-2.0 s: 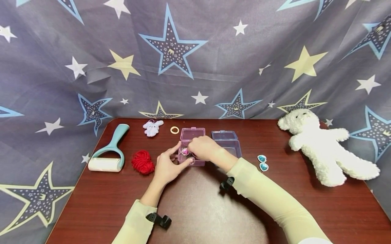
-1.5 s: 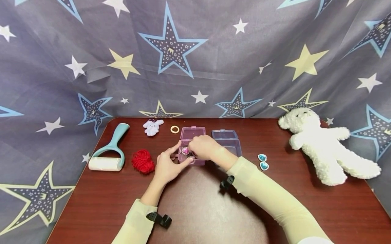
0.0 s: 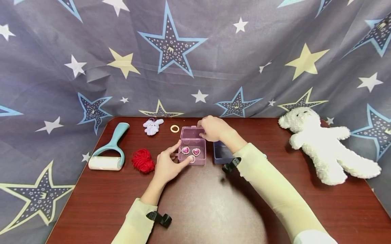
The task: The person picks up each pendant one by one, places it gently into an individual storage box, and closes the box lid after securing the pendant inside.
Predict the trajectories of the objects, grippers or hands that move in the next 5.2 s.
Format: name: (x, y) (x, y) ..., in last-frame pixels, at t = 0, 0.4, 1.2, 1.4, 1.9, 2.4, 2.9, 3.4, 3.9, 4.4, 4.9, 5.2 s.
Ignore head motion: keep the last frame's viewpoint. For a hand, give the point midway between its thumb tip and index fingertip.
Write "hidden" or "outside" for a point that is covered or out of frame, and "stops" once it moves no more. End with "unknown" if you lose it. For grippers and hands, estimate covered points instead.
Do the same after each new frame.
right hand: (195, 131) (195, 129) (194, 124) (194, 120) (193, 122) (192, 135) (192, 147) (193, 154) (193, 156) (190, 155) stops

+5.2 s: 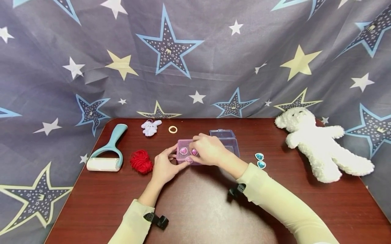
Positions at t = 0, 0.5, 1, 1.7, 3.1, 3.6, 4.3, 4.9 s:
left hand: (181, 152) (180, 152) (182, 151) (182, 151) (213, 150) (215, 150) (220, 148) (221, 148)
right hand: (187, 155) (188, 156) (188, 155) (189, 151) (247, 138) (253, 150) (255, 156) (254, 157)

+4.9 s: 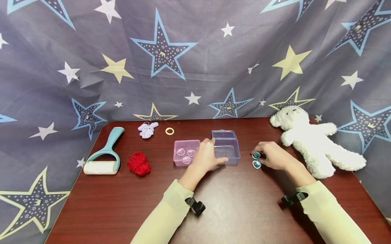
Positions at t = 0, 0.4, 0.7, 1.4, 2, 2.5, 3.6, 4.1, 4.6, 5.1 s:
blue heart pendant: (256, 155) (255, 154) (253, 149) (233, 142) (220, 147) (219, 148) (219, 151) stops
right hand: (250, 156) (249, 154) (248, 149) (228, 143) (216, 149) (215, 150) stops

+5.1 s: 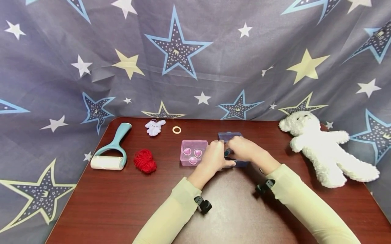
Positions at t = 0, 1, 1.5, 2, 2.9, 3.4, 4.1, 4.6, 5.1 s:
blue heart pendant: (264, 169) (264, 169) (264, 169) (264, 168) (264, 168) (264, 169) (266, 170) (265, 160) (257, 147)
right hand: (223, 154) (254, 150) (259, 159) (259, 168) (258, 169) (257, 169) (258, 170) (256, 160) (249, 148)

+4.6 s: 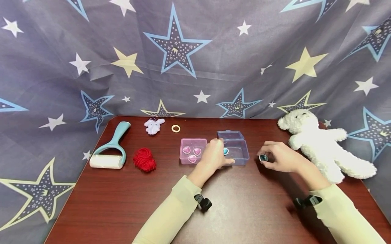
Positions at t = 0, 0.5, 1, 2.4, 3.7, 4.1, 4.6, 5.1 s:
blue heart pendant: (264, 158) (256, 145) (245, 144) (235, 152) (236, 154) stops
right hand: (255, 158) (248, 146) (238, 145) (230, 155) (234, 157) (233, 158) (233, 158) (231, 152)

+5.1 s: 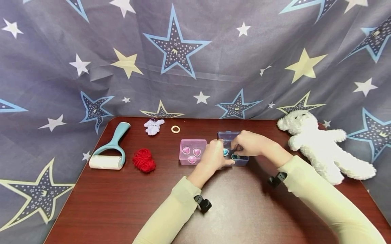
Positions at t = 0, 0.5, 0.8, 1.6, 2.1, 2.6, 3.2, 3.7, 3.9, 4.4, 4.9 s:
left hand: (224, 154) (224, 153) (224, 153) (224, 153) (224, 154) (224, 152) (225, 151) (223, 155) (222, 152) (228, 147) (227, 150)
right hand: (231, 153) (233, 132) (238, 130) (237, 134) (238, 126) (239, 123) (242, 127) (243, 137) (243, 142) (242, 152) (242, 154)

